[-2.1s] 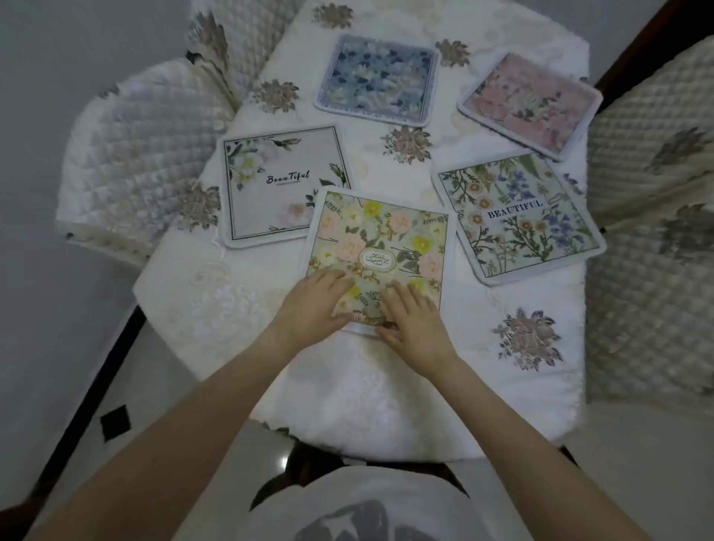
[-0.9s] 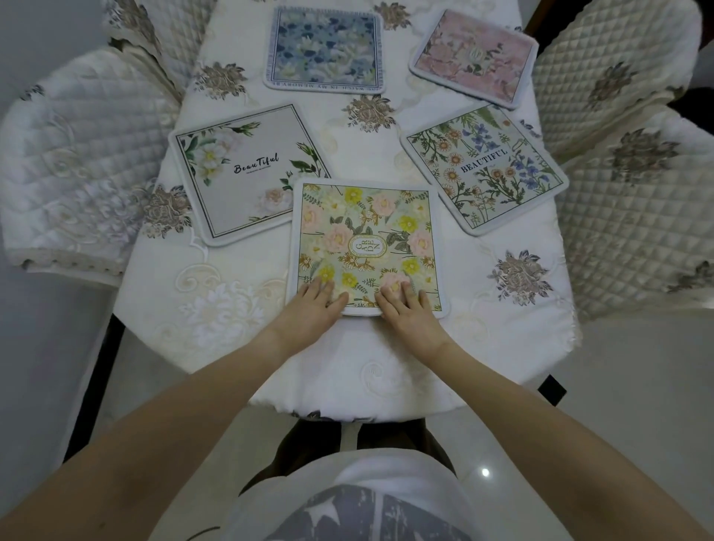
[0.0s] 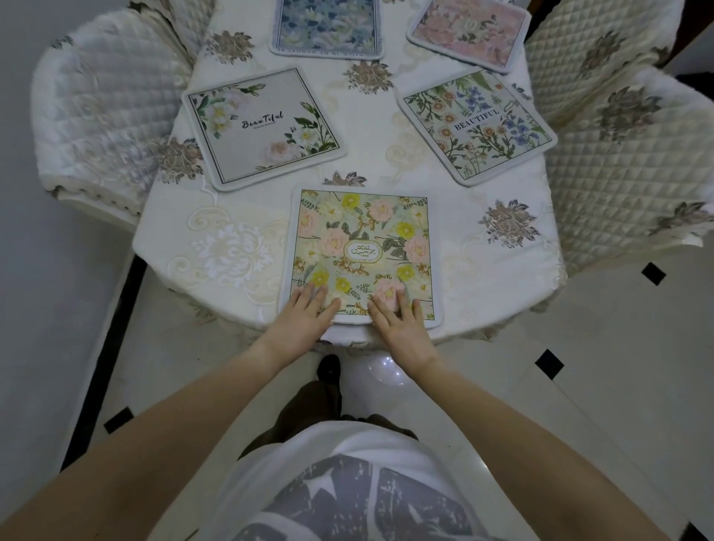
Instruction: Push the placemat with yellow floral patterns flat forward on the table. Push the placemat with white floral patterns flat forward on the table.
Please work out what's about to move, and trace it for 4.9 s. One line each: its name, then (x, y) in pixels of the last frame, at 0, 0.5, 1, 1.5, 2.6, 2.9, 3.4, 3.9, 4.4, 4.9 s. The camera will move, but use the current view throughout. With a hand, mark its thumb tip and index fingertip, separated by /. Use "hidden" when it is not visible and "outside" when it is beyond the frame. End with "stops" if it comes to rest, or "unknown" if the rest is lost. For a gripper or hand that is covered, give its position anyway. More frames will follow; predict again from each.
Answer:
white floral placemat: (263, 125) (263, 125) (263, 125) (263, 125) (263, 125) (263, 125) (267, 129) (274, 133) (270, 149) (267, 163)
left hand: (320, 325)/(336, 292) (325, 335)/(337, 306) (338, 312)/(338, 292) (316, 297)/(310, 249) (135, 247)/(143, 218) (177, 168)/(182, 145) (237, 188)/(236, 149) (217, 184)/(226, 175) (202, 173)/(216, 152) (190, 193)/(201, 169)
right hand: (394, 329)/(371, 296) (396, 349)/(373, 312) (383, 318)/(383, 298) (358, 301)/(364, 257) (180, 253)/(194, 225) (217, 179)/(228, 158) (247, 184)/(247, 147) (268, 159)/(259, 150) (238, 179)/(232, 158) (210, 202)/(216, 180)

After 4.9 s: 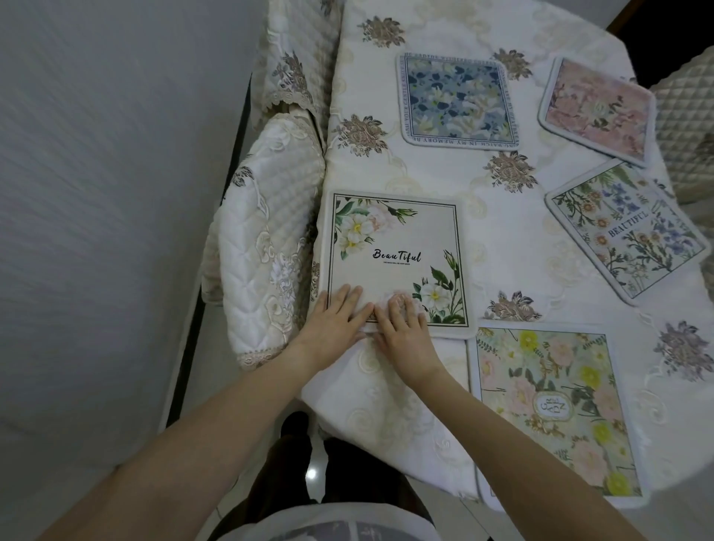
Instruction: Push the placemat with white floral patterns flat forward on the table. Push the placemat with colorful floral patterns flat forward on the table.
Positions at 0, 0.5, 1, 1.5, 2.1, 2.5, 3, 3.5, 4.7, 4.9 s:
left hand: (362, 328)/(368, 297) (346, 323)/(367, 295) (377, 289)/(380, 261) (510, 490)/(535, 418) outside outside outside outside outside outside/(710, 255)
right hand: (380, 336)/(381, 306) (373, 328)/(378, 302) (409, 316)/(423, 291) (534, 514)/(600, 477) outside outside outside outside outside outside

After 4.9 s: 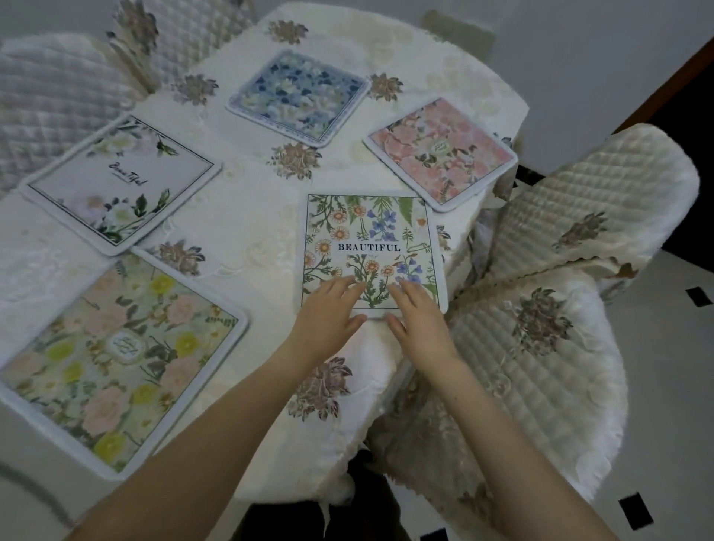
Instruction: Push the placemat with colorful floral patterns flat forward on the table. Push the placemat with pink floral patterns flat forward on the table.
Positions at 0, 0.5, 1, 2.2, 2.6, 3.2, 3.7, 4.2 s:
colorful wildflower placemat: (369, 249) (368, 249) (369, 252) (355, 291) stops
left hand: (365, 314)/(363, 280) (352, 311)/(357, 284) (334, 303)/(347, 288) (305, 348)/(325, 324) (325, 326)/(337, 296) outside outside outside
right hand: (389, 312)/(391, 283) (396, 306)/(384, 278) (393, 313)/(374, 285) (324, 363)/(337, 334) (356, 359)/(378, 333) outside outside outside

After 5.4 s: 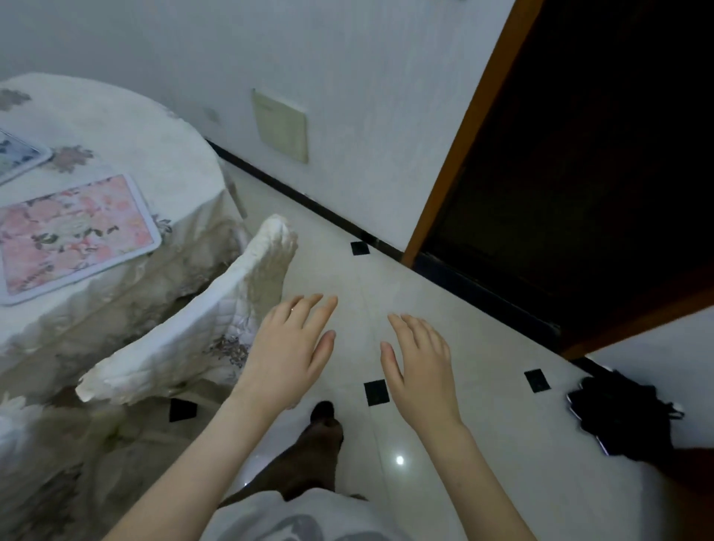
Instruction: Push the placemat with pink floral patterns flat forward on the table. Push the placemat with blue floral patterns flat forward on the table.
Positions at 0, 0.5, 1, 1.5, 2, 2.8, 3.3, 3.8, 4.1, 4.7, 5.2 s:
pink floral placemat: (67, 231) (67, 231) (67, 231) (67, 231) (67, 231) (69, 231) (71, 234) (85, 229) (86, 226) (92, 228) (92, 228)
left hand: (329, 330)/(329, 301) (319, 180)/(312, 168) (310, 124)/(298, 121) (253, 99)/(235, 96) (157, 118)/(132, 116) (140, 202)/(108, 215) (132, 213)/(110, 218) (149, 197)/(122, 203) (153, 192)/(124, 193) (119, 166)/(105, 182) (42, 105)/(13, 109)
right hand: (387, 345)/(393, 317) (359, 184)/(358, 172) (337, 127)/(332, 118) (265, 87)/(250, 81) (161, 93)/(142, 90) (133, 196)/(96, 208) (123, 198)/(106, 211) (129, 182)/(117, 198) (127, 179)/(118, 192) (114, 166)/(91, 176) (31, 90)/outside

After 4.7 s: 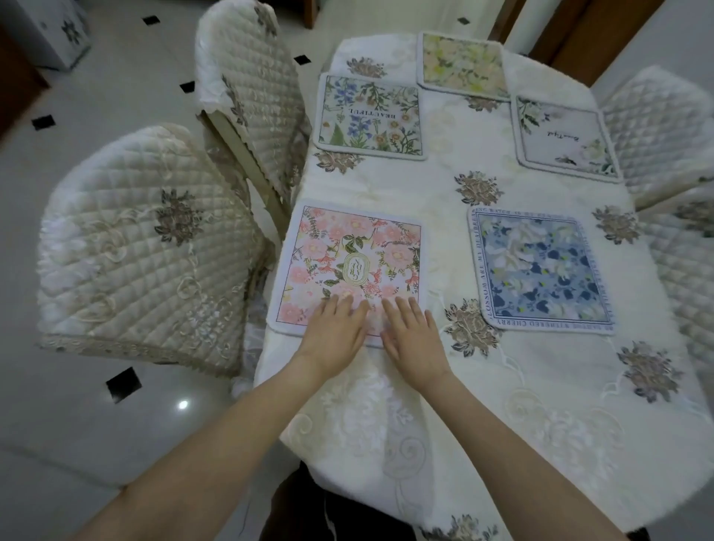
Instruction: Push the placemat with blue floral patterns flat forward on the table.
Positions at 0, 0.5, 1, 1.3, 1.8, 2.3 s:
blue floral placemat: (539, 265) (539, 265) (539, 265) (547, 268) (555, 271) (607, 293)
left hand: (365, 323)/(362, 296) (488, 315)/(493, 282) (560, 303)/(552, 272) (533, 303)/(511, 277) (536, 305)/(519, 282) (589, 331)/(569, 301)
right hand: (383, 328)/(387, 297) (538, 336)/(551, 304) (624, 313)/(628, 288) (603, 301)/(611, 286) (617, 303)/(622, 296) (671, 328)/(679, 323)

